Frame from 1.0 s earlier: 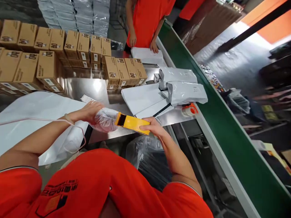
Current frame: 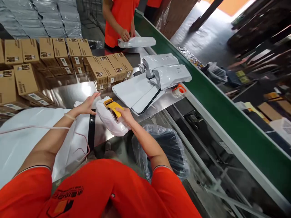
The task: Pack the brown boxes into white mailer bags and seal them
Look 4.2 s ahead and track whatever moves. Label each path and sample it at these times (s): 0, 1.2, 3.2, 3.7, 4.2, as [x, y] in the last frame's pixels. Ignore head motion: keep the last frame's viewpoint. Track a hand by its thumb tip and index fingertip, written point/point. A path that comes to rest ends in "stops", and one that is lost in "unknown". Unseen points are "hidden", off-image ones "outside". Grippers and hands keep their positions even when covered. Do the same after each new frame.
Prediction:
yellow tape dispenser: [114, 109] [136, 139] [126, 127] [130, 131] [115, 139]
white wrapped parcel: [110, 118] [115, 117] [97, 108] [106, 123] [111, 121]
left hand: [97, 113]/[99, 93] [122, 126]/[133, 114] [86, 110]/[83, 94] [98, 121]/[92, 119] [113, 123]/[109, 125]
right hand: [113, 109]/[115, 113] [140, 145]/[139, 145] [127, 125]/[129, 129] [132, 134]/[134, 140] [117, 147]/[123, 151]

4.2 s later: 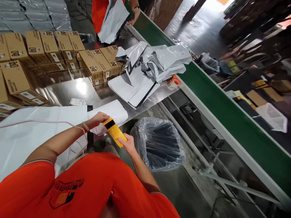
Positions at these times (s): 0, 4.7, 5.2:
yellow tape dispenser: [115, 132] [138, 136] [123, 111]
white wrapped parcel: [109, 115] [113, 98] [106, 107]
left hand: [112, 117]/[107, 119] [105, 113]/[98, 97] [110, 123]/[114, 120]
right hand: [117, 139]/[123, 142] [138, 134]/[137, 139] [126, 108]/[126, 114]

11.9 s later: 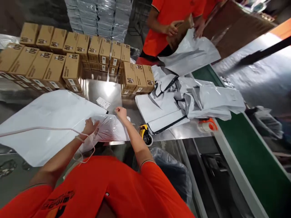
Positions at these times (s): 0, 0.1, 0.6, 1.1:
white wrapped parcel: hidden [108, 128] [109, 129] [115, 127]
white shipping label: [103, 103] [103, 103] [93, 99] [108, 122]
right hand: [116, 111]/[115, 111] [109, 106]/[108, 106] [98, 105]/[97, 107] [110, 132]/[109, 135]

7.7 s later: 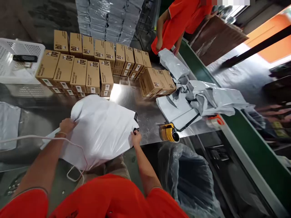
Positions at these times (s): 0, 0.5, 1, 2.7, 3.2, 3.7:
large flat white mailer bags: [98, 130] [72, 135] [72, 131] [70, 133] [70, 133] [65, 137]
brown cardboard box: [106, 74] [106, 74] [106, 74] hidden [145, 93] hidden
brown cardboard box: [106, 93] [106, 93] [106, 93] hidden [146, 104] [146, 104]
right hand: [132, 132]/[132, 132] [113, 114]/[117, 111] [114, 106]/[119, 102] unknown

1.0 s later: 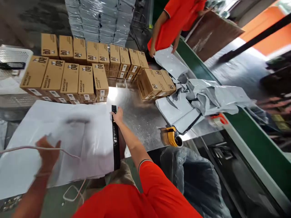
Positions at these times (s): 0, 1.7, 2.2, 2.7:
large flat white mailer bags: [66, 142] [63, 146] [63, 146] [58, 150]
brown cardboard box: [100, 79] hidden [142, 98] hidden
brown cardboard box: [102, 98] hidden [144, 110] [144, 110]
left hand: [61, 140]/[49, 136] [107, 149]/[104, 147] [111, 153]/[111, 153] [111, 153]/[112, 154]

